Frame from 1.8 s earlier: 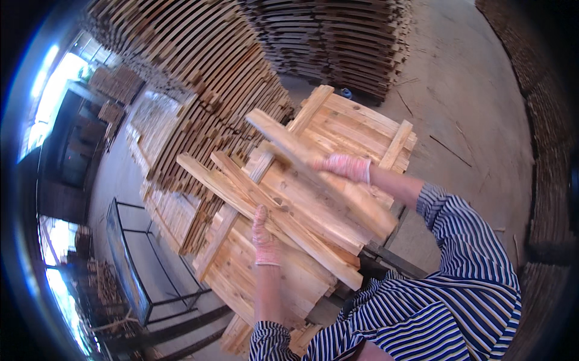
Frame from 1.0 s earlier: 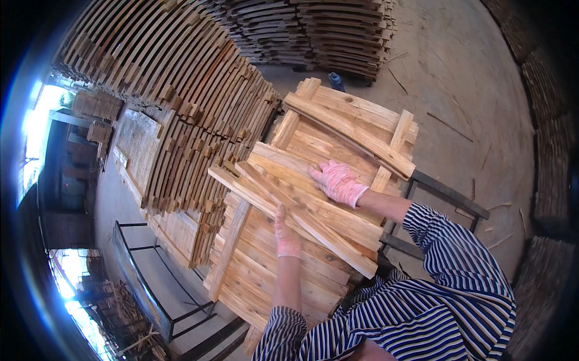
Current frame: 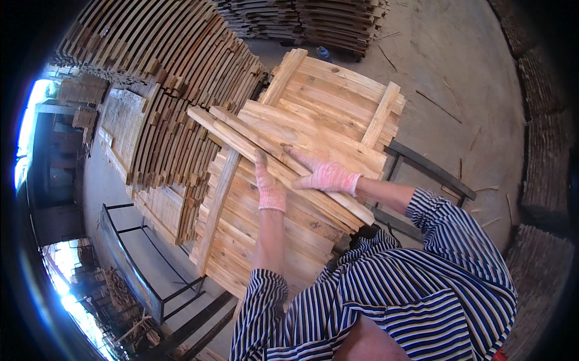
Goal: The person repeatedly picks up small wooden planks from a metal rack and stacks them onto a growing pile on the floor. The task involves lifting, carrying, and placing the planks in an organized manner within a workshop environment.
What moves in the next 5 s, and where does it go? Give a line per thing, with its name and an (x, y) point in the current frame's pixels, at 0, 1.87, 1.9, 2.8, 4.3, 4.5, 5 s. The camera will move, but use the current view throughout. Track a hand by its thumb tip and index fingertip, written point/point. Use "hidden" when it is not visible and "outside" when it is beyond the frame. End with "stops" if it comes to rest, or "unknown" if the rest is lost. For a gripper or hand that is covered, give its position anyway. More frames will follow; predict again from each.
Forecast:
small bunch of narrow wooden slats: (280, 164) (204, 216) stops
bundle of wooden planks: hidden hidden hidden (372, 350) (389, 354) (385, 355) (387, 349)
left hand: (254, 152)/(272, 143) (329, 321)/(332, 310) (342, 322)/(346, 312) (425, 315)/(429, 303) (391, 340)/(394, 332) (383, 342)/(388, 334) (392, 330)/(392, 324)
right hand: (293, 190)/(288, 148) (224, 186)/(198, 194) (223, 186)/(197, 195) (254, 250)/(235, 259) (386, 342)/(384, 331) (386, 339)/(380, 331) (391, 330)/(386, 323)

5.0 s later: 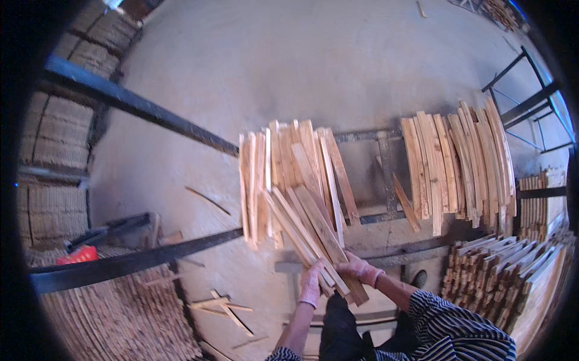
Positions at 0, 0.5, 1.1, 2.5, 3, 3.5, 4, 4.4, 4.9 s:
bundle of wooden planks: (312, 242) (449, 253) hidden hidden outside (501, 355) hidden outside hidden
left hand: (321, 261)/(321, 260) (431, 283)/(412, 266) unknown
right hand: (332, 270)/(334, 256) (444, 271)/(430, 249) unknown

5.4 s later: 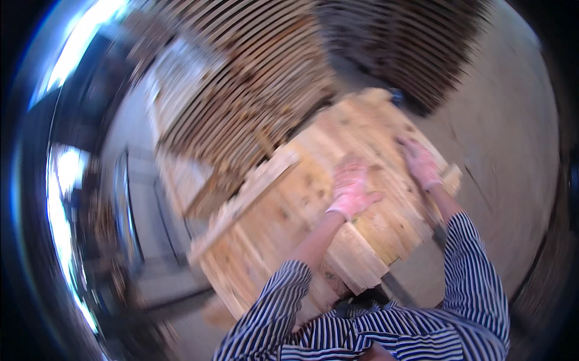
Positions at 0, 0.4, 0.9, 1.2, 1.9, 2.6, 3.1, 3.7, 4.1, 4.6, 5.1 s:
bundle of wooden planks: hidden hidden outside outside outside outside (316, 360) outside outside outside (190, 287)
left hand: (384, 195)/(364, 157) (359, 265)/(339, 222) outside/(339, 359) outside outside (320, 360)/(326, 360) (329, 350)/(337, 350) outside outside outside/(186, 334) (221, 297)/(210, 279)
right hand: (406, 148)/(403, 138) (413, 138)/(411, 125) (306, 347)/(292, 344) (328, 359)/(323, 355) outside/(317, 356) (315, 360)/(320, 356) (324, 351)/(332, 344) outside outside outside/(193, 338) (245, 314)/(225, 260)

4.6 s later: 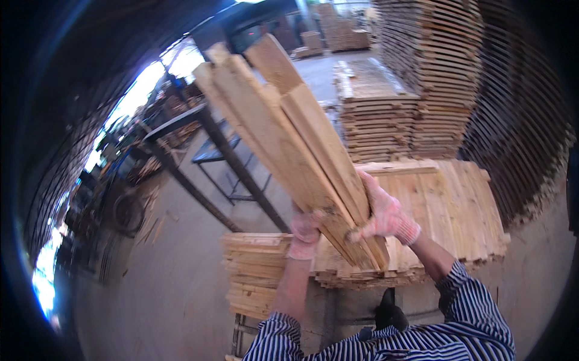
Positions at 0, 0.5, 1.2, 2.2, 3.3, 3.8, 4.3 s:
bundle of wooden planks: (294, 158) (365, 153) (434, 204) (437, 211) (459, 199) (453, 203) (449, 204)
flat wooden plank: hidden hidden (471, 201) (499, 199) (493, 197) stops
pale wooden plank: hidden hidden hidden hidden (461, 201) (458, 210) (465, 216)
left hand: (321, 212)/(309, 180) (353, 190)/(348, 178) (419, 189)/(422, 192) (426, 192)/(427, 200) (454, 192)/(451, 197) (452, 194)/(450, 197) (447, 194)/(446, 199)
right hand: (348, 241)/(355, 168) (376, 204)/(385, 168) (462, 210)/(477, 199) (493, 212)/(496, 199) (460, 200)/(466, 194) (452, 210)/(465, 202) (475, 208)/(484, 196)

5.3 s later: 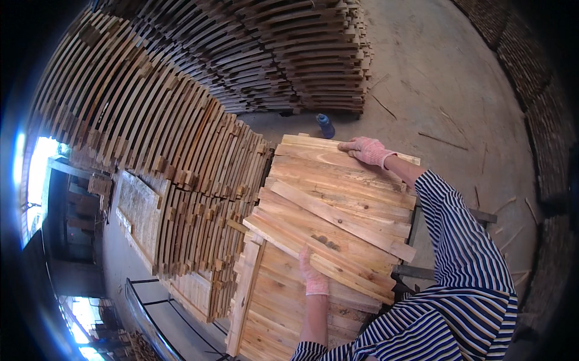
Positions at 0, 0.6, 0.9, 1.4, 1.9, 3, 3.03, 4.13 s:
pale wooden plank: (342, 219) (335, 211) (331, 233) (341, 177) (357, 141) stops
narrow knotted wooden slat: hidden (322, 256) (328, 254) (330, 238) stops
left hand: (305, 248)/(313, 238) (305, 246)/(306, 234) (311, 247)/(316, 230) (320, 229)/(324, 219) (322, 230)/(323, 217) (321, 230)/(325, 217) (321, 230)/(324, 218) (313, 218)/(322, 211)
right hand: (350, 154)/(340, 147) (336, 223)/(326, 203) (326, 245)/(316, 218) (341, 191)/(324, 168) (345, 142)/(336, 138) (338, 144)/(342, 137) (338, 143)/(342, 136) (347, 141)/(349, 131)

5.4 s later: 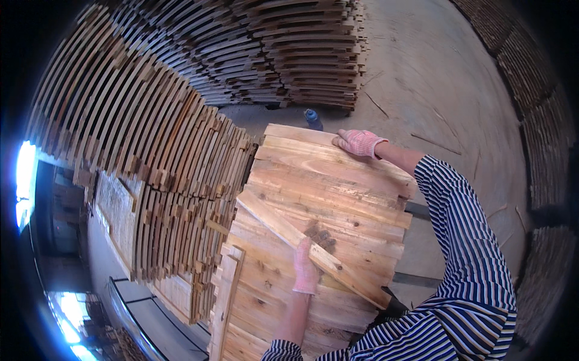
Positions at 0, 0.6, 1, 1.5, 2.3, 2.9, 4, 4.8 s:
narrow knotted wooden slat: (312, 250) (314, 247) (328, 254) (407, 281) (273, 287) outside outside outside
left hand: (306, 239)/(314, 227) (304, 232)/(312, 222) (310, 231)/(321, 222) (365, 273)/(341, 253) (356, 266)/(348, 253) (336, 359)/(322, 351) outside outside
right hand: (335, 142)/(342, 139) (341, 122)/(341, 106) (345, 280)/(335, 242) (392, 295)/(412, 261) (334, 317)/(305, 308) outside outside outside

